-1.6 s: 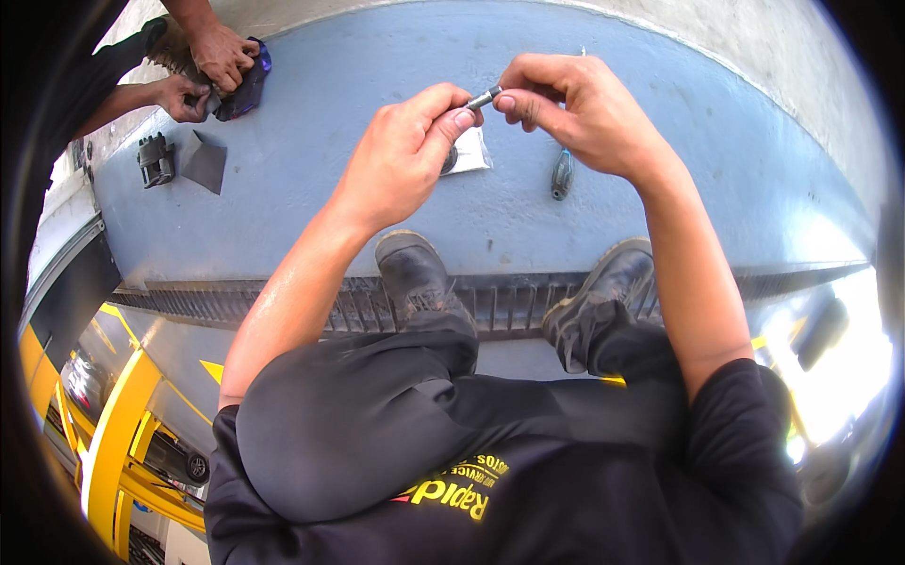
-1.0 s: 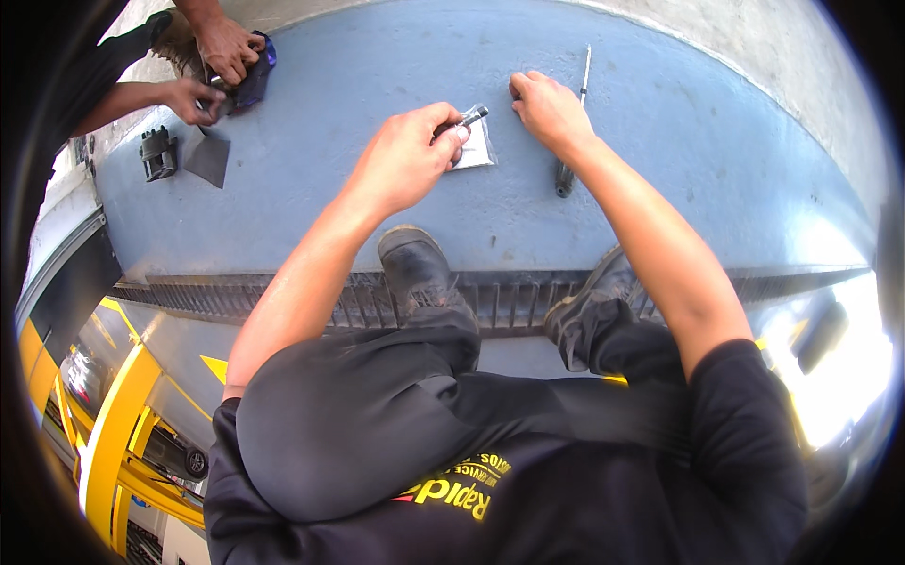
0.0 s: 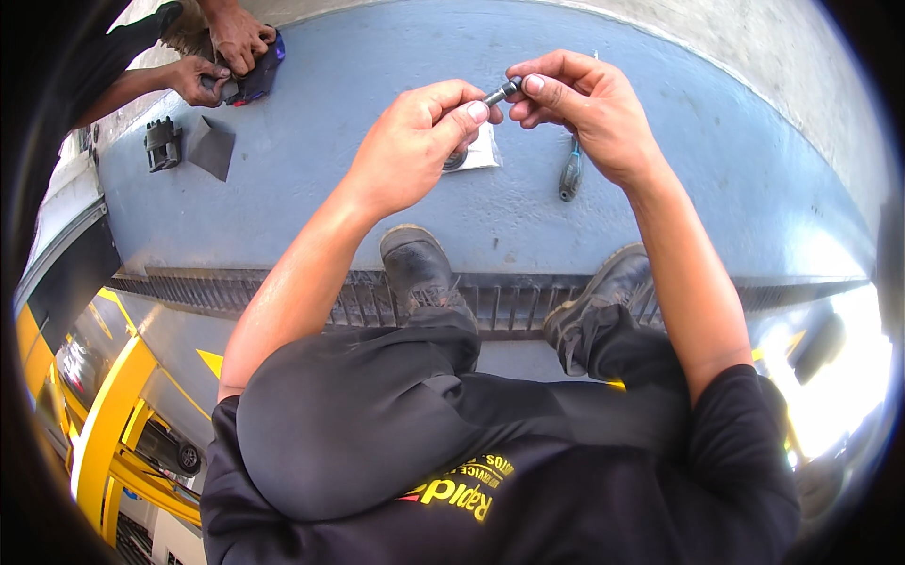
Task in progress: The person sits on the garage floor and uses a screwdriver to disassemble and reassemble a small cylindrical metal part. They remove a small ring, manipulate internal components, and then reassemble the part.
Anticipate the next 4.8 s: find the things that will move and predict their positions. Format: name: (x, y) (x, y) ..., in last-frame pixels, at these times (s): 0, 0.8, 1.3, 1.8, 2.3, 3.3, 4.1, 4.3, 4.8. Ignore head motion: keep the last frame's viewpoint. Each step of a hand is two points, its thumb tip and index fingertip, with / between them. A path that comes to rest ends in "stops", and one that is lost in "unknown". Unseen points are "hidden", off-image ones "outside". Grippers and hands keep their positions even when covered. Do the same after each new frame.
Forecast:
metal caliper slide pin: (492, 99) (482, 82) (483, 85) (488, 102) (483, 115) (464, 150) outside outside (422, 15)
small black rubber bushing ring: (515, 85) (509, 71) (513, 77) (514, 99) (503, 112) hidden hidden hidden hidden
left hand: (482, 108)/(491, 121) (478, 93)/(485, 98) (475, 94)/(477, 95) (478, 108)/(473, 112) (472, 125)/(467, 126) (453, 155)/(447, 155) outside outside (445, 24)/(450, 24)
right hand: (529, 79)/(510, 77) (522, 77)/(510, 65) (526, 72)/(506, 66) (526, 94)/(508, 88) (514, 103)/(500, 102) (536, 66)/(532, 65) (557, 119)/(555, 113) (580, 133)/(577, 128) (530, 85)/(523, 87)

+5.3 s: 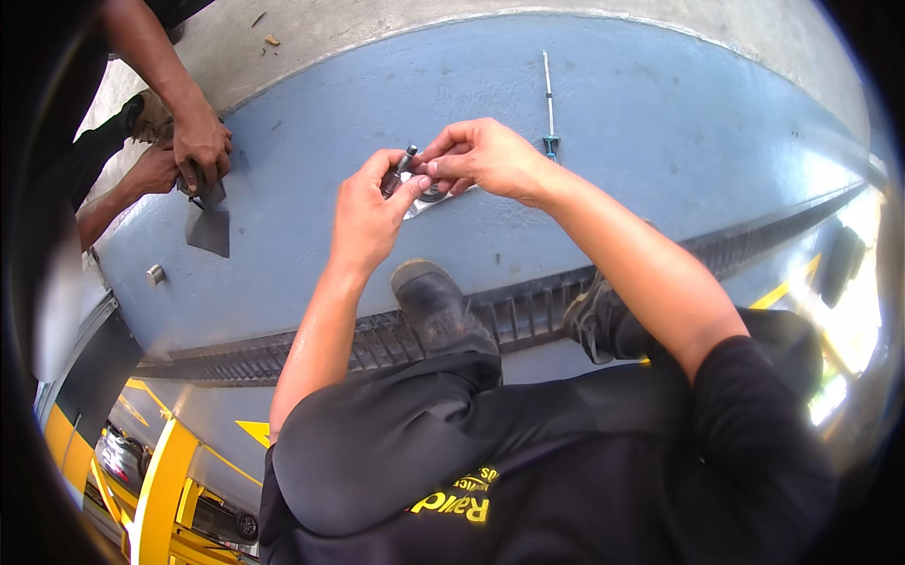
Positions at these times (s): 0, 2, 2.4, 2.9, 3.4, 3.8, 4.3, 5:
metal caliper slide pin: (402, 165) hidden (415, 138) (426, 138) (435, 139) (462, 131) stops
small black rubber bushing ring: hidden hidden hidden hidden hidden hidden (482, 116) (470, 131)
left hand: (421, 173)/(415, 166) (415, 110)/(440, 148) (403, 107)/(428, 142) (436, 105)/(440, 153) (431, 121)/(451, 148) (457, 138)/(484, 143) (456, 141)/(477, 139) (467, 136)/(465, 138)
right hand: (430, 163)/(428, 164) (443, 133)/(441, 121) (425, 143)/(422, 131) (465, 67)/(434, 89) (470, 111)/(456, 105) (480, 106)/(482, 106) (488, 115)/(477, 108) (476, 127)/(476, 124)

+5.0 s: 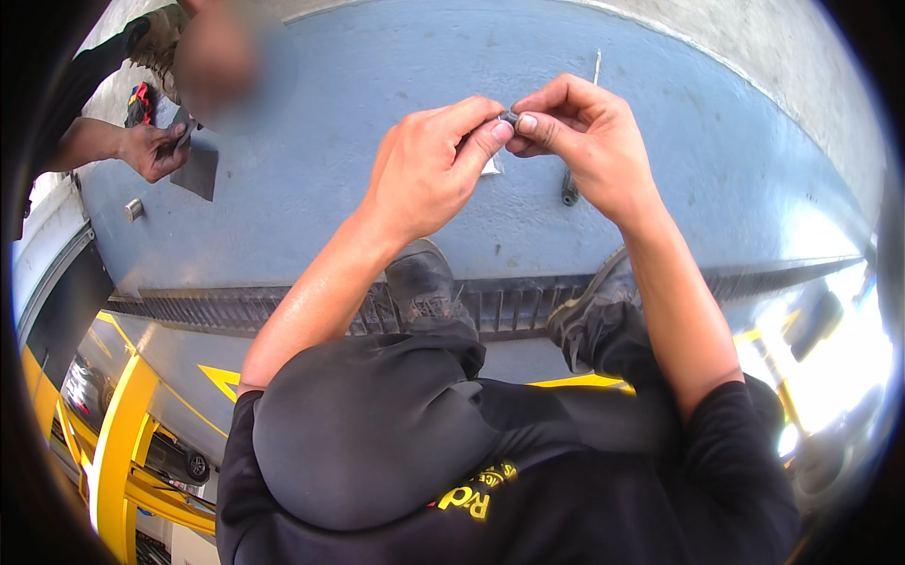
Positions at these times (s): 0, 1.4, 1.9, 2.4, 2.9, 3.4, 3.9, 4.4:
metal caliper slide pin: (502, 119) (491, 160) (487, 155) (498, 163) (487, 165) (465, 139) (446, 117) (456, 129)
small black rubber bushing ring: (512, 119) (501, 161) (500, 153) (516, 160) (511, 155) hidden hidden hidden
left hand: (510, 125)/(502, 124) (480, 169)/(484, 162) (485, 165)/(489, 151) (514, 173)/(500, 166) (517, 166)/(500, 151) (507, 105)/(513, 119) (469, 118)/(461, 125) (462, 142)/(469, 136)
right hand: (520, 117)/(520, 113) (508, 161)/(507, 167) (513, 150)/(512, 160) (522, 135)/(532, 151) (520, 136)/(521, 152) (507, 94)/(515, 94) (569, 98)/(560, 87) (640, 4)/outside

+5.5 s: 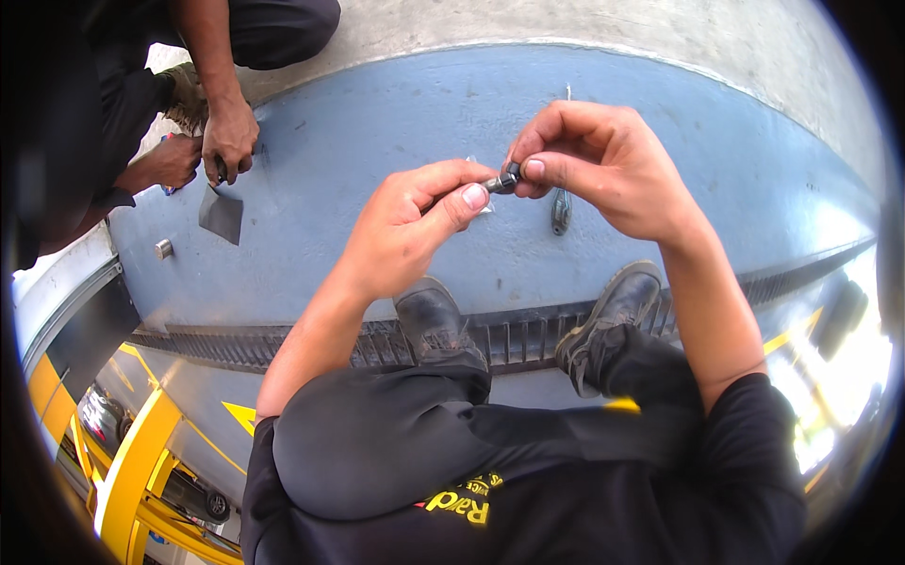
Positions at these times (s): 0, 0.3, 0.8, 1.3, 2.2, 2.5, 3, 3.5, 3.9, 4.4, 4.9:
metal caliper slide pin: (493, 185) (515, 225) hidden hidden hidden hidden hidden hidden hidden hidden hidden
small black rubber bushing ring: (513, 172) (550, 221) hidden hidden hidden hidden hidden hidden hidden hidden hidden
left hand: (484, 189)/(499, 186) (505, 232)/(523, 224) unknown
right hand: (528, 163)/(526, 162) (569, 234)/(574, 207) unknown

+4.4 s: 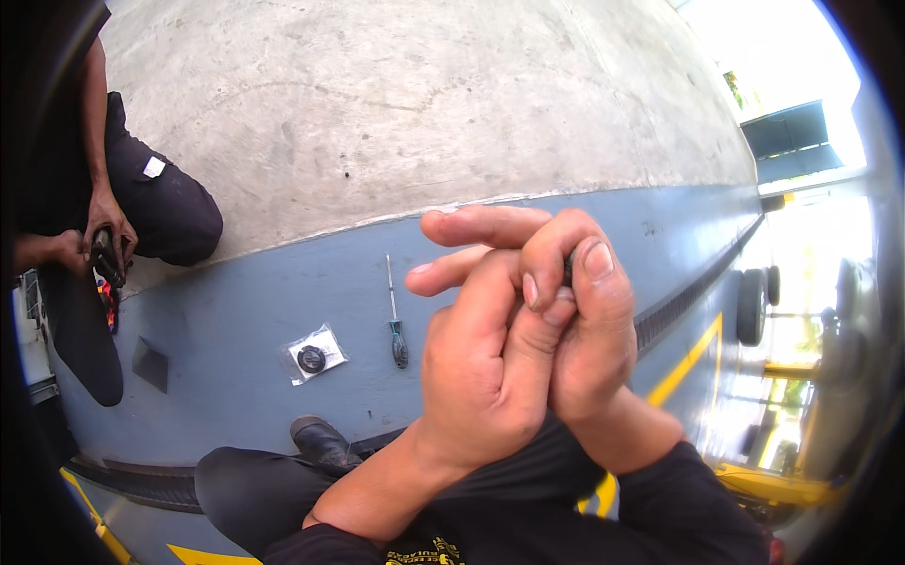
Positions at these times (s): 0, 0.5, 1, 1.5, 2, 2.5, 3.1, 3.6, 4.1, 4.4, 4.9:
metal caliper slide pin: hidden hidden (541, 260) (519, 254) (517, 263) (502, 261) (488, 255) (491, 262) (489, 266) (493, 264) (466, 339)
left hand: (551, 293)/(557, 278) (538, 279)/(550, 269) (512, 223)/(533, 271) (487, 236)/(519, 266) (510, 266)/(533, 280) (492, 269)/(525, 274) (476, 267)/(512, 272) (491, 274)/(523, 264) (470, 273)/(499, 285) (474, 263)/(512, 279) (488, 297)/(474, 317)
right hand: (601, 243)/(526, 292) (573, 234)/(504, 280) (531, 254)/(479, 231) (529, 284)/(459, 243) (530, 261)/(453, 277) (520, 267)/(448, 276) (506, 260)/(439, 269) (507, 265)/(446, 275) (485, 281)/(435, 283) (509, 259)/(452, 277) (493, 315)/(506, 303)

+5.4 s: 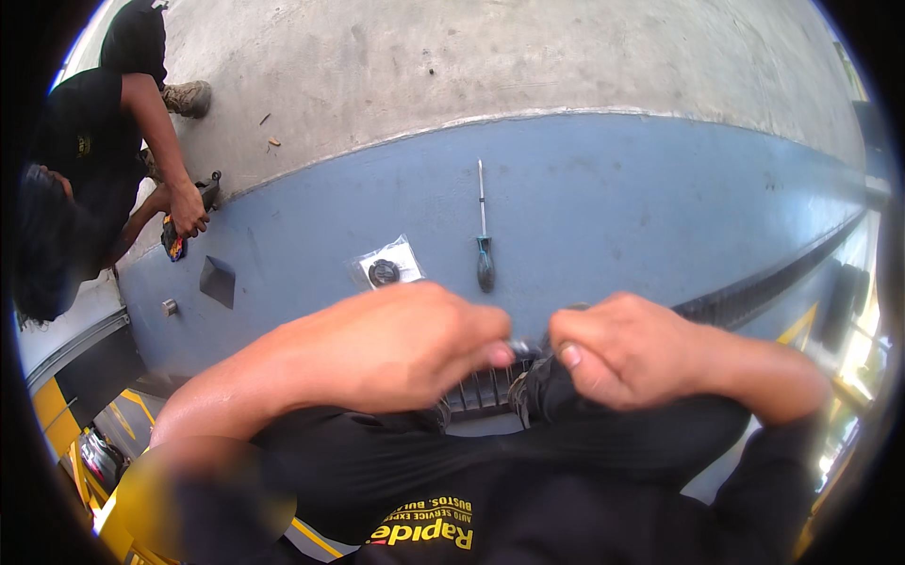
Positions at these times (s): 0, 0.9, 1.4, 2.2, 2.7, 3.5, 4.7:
metal caliper slide pin: (520, 347) (427, 245) (420, 251) (409, 260) (400, 282) (405, 358) (416, 321)
small black rubber bushing ring: hidden (464, 260) (457, 250) (435, 242) (434, 263) (427, 355) (431, 317)
left hand: (488, 344)/(474, 345) (411, 265)/(429, 253) (396, 234)/(416, 239) (395, 261)/(417, 260) (388, 281)/(410, 283) (394, 354)/(412, 361) (407, 334)/(400, 329)
right hand: (558, 371)/(578, 353) (452, 283)/(458, 263) (457, 264)/(443, 253) (445, 254)/(436, 234) (441, 280)/(439, 257) (439, 376)/(443, 331) (428, 315)/(451, 330)

